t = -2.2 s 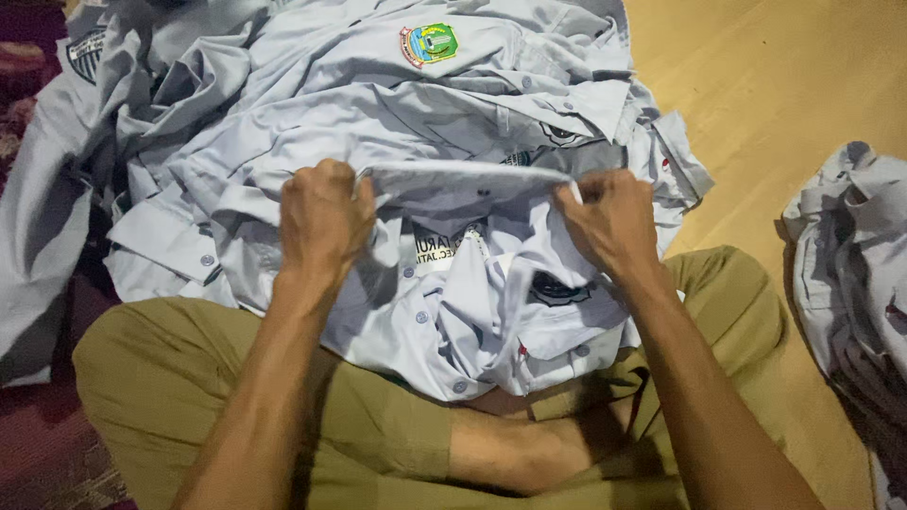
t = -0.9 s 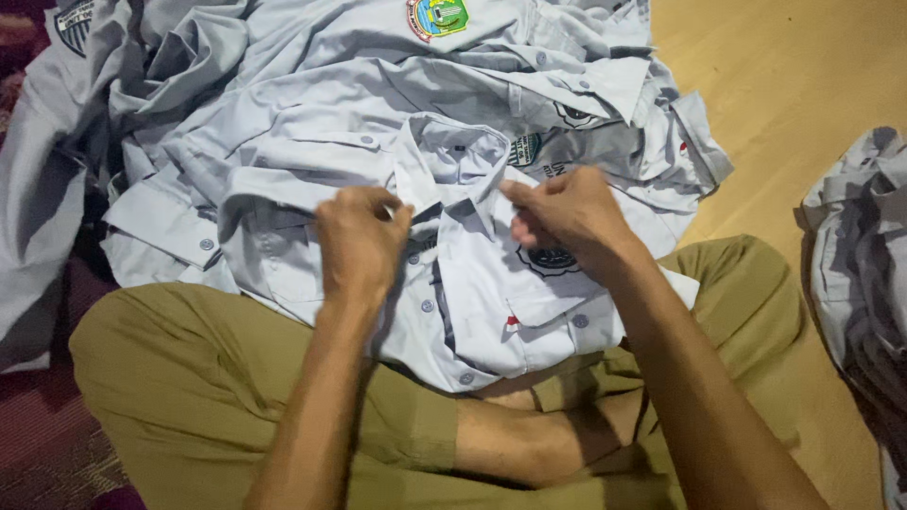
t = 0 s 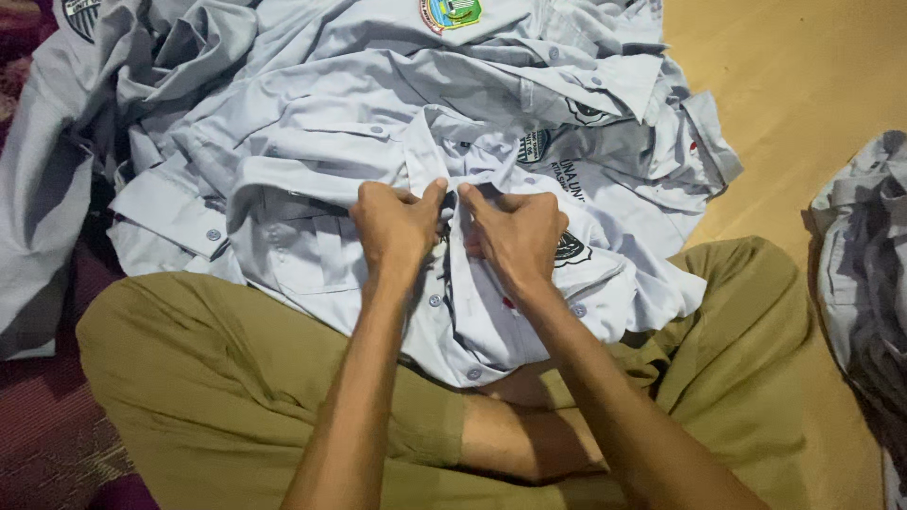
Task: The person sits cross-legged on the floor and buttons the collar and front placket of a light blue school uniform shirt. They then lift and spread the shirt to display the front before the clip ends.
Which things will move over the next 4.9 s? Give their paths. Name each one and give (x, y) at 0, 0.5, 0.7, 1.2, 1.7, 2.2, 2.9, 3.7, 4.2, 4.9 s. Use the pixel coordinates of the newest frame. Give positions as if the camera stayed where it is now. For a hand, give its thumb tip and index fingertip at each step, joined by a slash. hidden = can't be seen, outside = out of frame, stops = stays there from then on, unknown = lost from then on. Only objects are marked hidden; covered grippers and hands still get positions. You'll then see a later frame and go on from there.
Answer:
light blue school uniform shirt: (456, 255) (460, 255) (465, 255) (479, 256) (476, 261) stops
left hand: (437, 185)/(429, 209) (434, 198)/(415, 199) (435, 178)/(427, 183) (471, 193)/(464, 197) (479, 217)/(480, 207) (470, 215)/(492, 200) (485, 223)/(481, 211) (478, 206)/(483, 216) (493, 212)/(496, 207) (476, 212)/(458, 206)
right hand: (461, 190)/(470, 225) (476, 201)/(482, 200) (475, 196)/(478, 191) (493, 185)/(498, 176) (491, 198)/(478, 183) (485, 215)/(482, 208) (498, 213)/(492, 199) (512, 211)/(536, 193) (514, 210)/(540, 201) (545, 197)/(557, 199)

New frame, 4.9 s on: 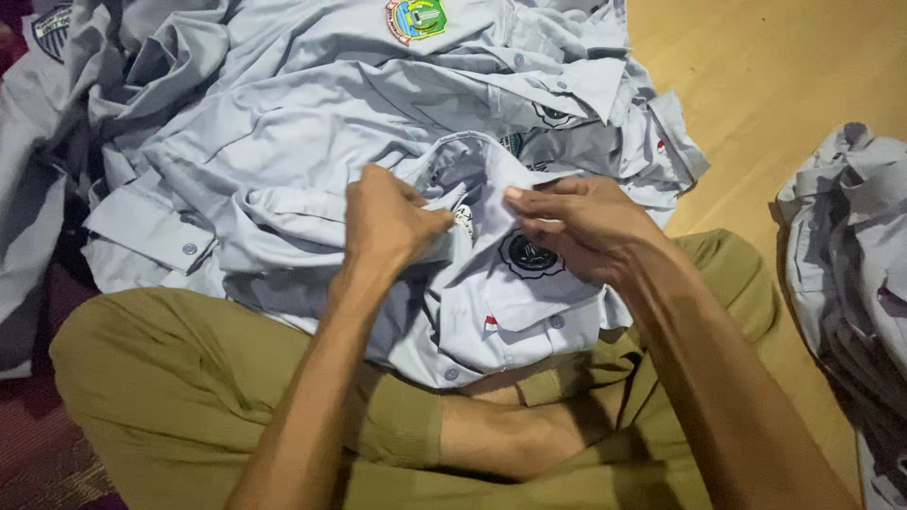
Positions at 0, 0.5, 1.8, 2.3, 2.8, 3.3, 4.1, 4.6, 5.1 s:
left hand: (445, 214)/(429, 209) (459, 223)/(462, 217) (459, 212)/(454, 213) (459, 217)/(462, 221) (459, 218)/(456, 223) (455, 222)/(456, 235) (467, 216)/(465, 222) (469, 231)/(490, 164) (470, 216)/(481, 201)
right hand: (510, 197)/(522, 198) (482, 215)/(486, 220) (494, 209)/(499, 208) (475, 221)/(477, 221) (477, 234)/(481, 228) (464, 231)/(468, 236) (468, 218)/(481, 233) (479, 227)/(485, 237) (496, 218)/(494, 218)

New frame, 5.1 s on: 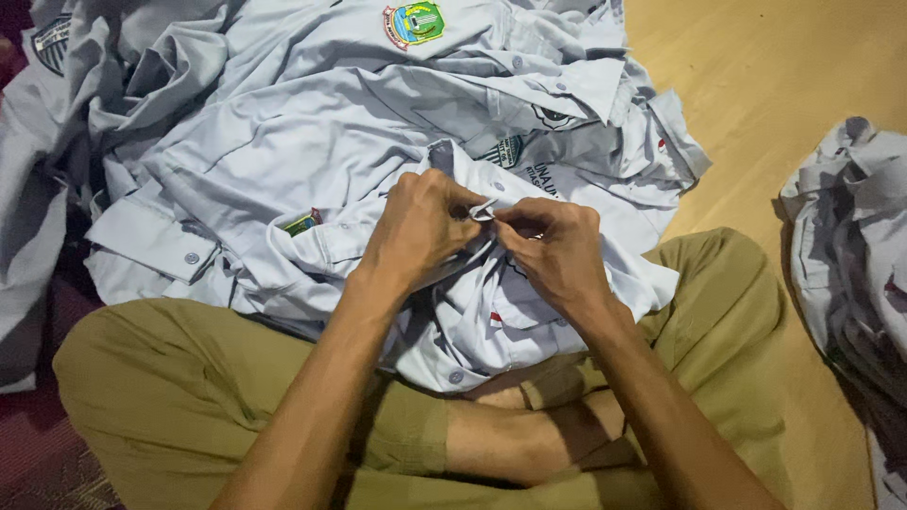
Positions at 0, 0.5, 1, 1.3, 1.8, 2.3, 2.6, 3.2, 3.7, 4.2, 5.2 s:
left hand: (471, 220)/(481, 204) (474, 217)/(480, 218) (474, 217)/(473, 219) (474, 227)/(469, 202) (477, 232)/(484, 206) (481, 231)/(470, 218) (488, 235)/(476, 220) (479, 219)/(469, 226) (475, 215)/(472, 223) (477, 224)/(463, 236) (481, 214)/(483, 207)

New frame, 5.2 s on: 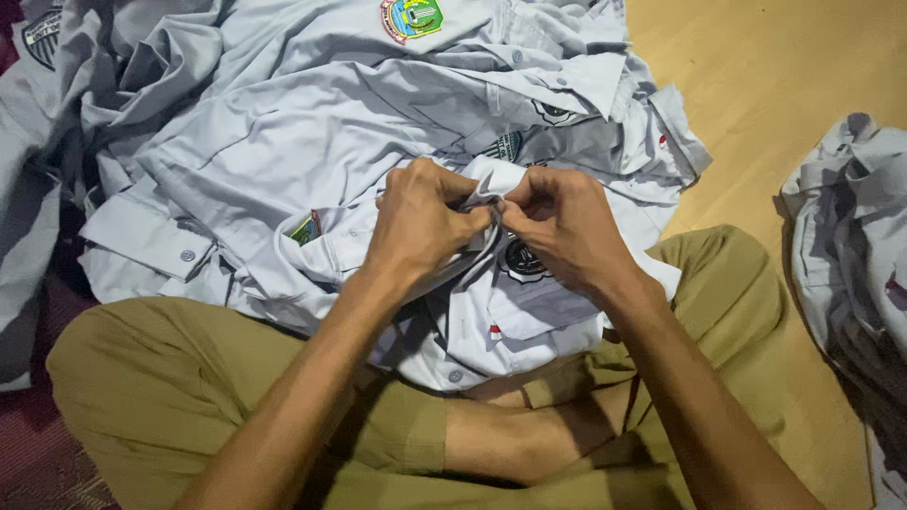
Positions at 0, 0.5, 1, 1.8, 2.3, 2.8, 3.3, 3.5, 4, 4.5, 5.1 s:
left hand: (482, 212)/(483, 205) (477, 220)/(491, 193) (475, 216)/(480, 214) (483, 221)/(493, 200) (497, 239)/(493, 242) (499, 230)/(485, 239) (494, 219)/(494, 226) (497, 205)/(497, 216) (508, 219)/(495, 226) (479, 220)/(450, 226) (460, 231)/(470, 221)
right hand: (500, 209)/(507, 216) (489, 218)/(502, 221) (494, 216)/(505, 223) (506, 210)/(499, 206) (506, 221)/(508, 229) (508, 216)/(511, 226) (516, 205)/(515, 216) (517, 203)/(512, 221) (500, 219)/(491, 225) (473, 207)/(475, 213) (483, 218)/(478, 225)

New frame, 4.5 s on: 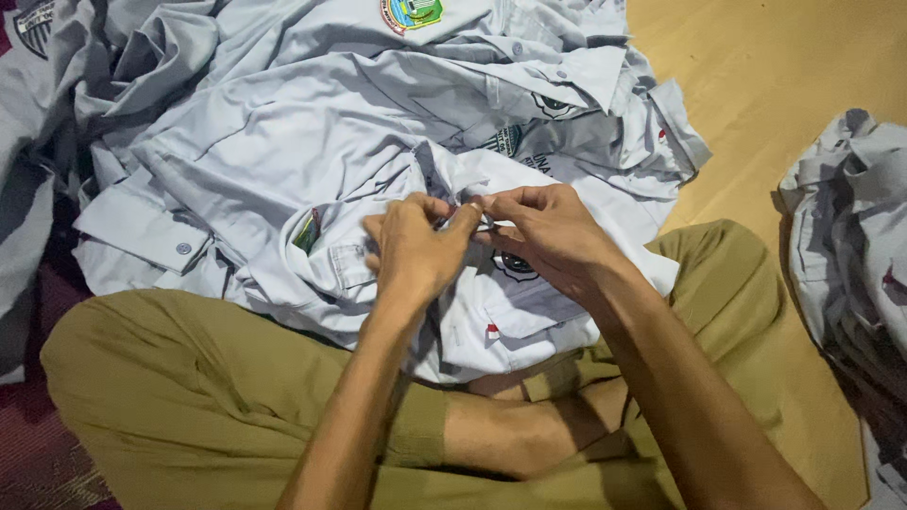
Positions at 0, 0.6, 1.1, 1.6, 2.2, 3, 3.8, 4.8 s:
left hand: (478, 212)/(449, 218) (459, 223)/(469, 213) (454, 227)/(462, 215) (454, 209)/(457, 202) (456, 208)/(459, 209) (438, 182)/(415, 174) (456, 212)/(429, 143) (455, 236)/(434, 213)
right hand: (472, 199)/(475, 205) (482, 210)/(477, 217) (476, 214)/(478, 208) (470, 211)/(481, 210) (505, 146)/(492, 150) (505, 191)/(495, 187) (507, 180)/(526, 183) (472, 235)/(489, 215)

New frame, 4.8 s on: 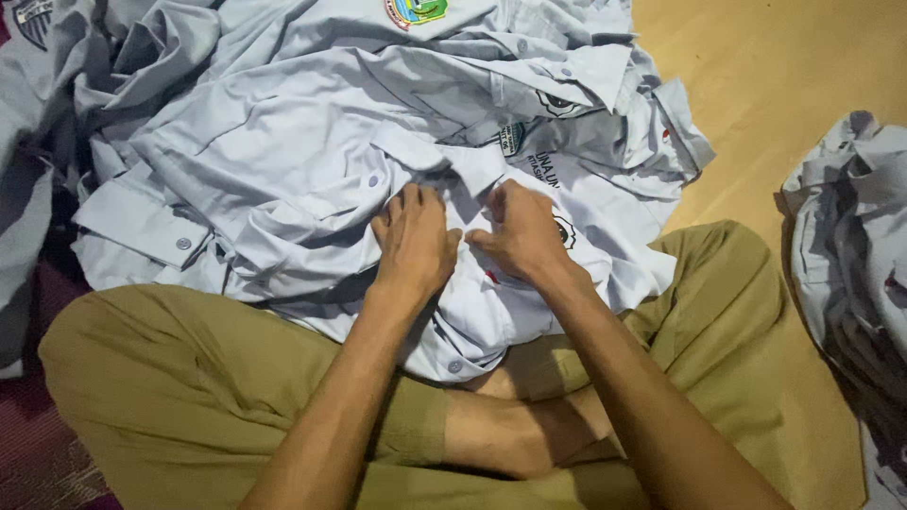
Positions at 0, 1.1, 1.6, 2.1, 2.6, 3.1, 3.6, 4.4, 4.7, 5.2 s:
left hand: (457, 234)/(436, 211) (411, 222)/(380, 170) (362, 128)/(356, 95) (393, 260)/(369, 235) (380, 300)/(382, 299) (458, 219)/(441, 203) (440, 222)/(435, 231) (431, 234)/(420, 230) (416, 228)/(409, 208) (415, 237)/(399, 202)
right hand: (474, 234)/(491, 214) (493, 238)/(492, 213) (486, 175)/(498, 174) (475, 226)/(482, 224) (458, 222)/(473, 224) (478, 227)/(479, 216) (482, 210)/(483, 216) (465, 213)/(468, 216) (470, 236)/(472, 223) (464, 244)/(445, 229)

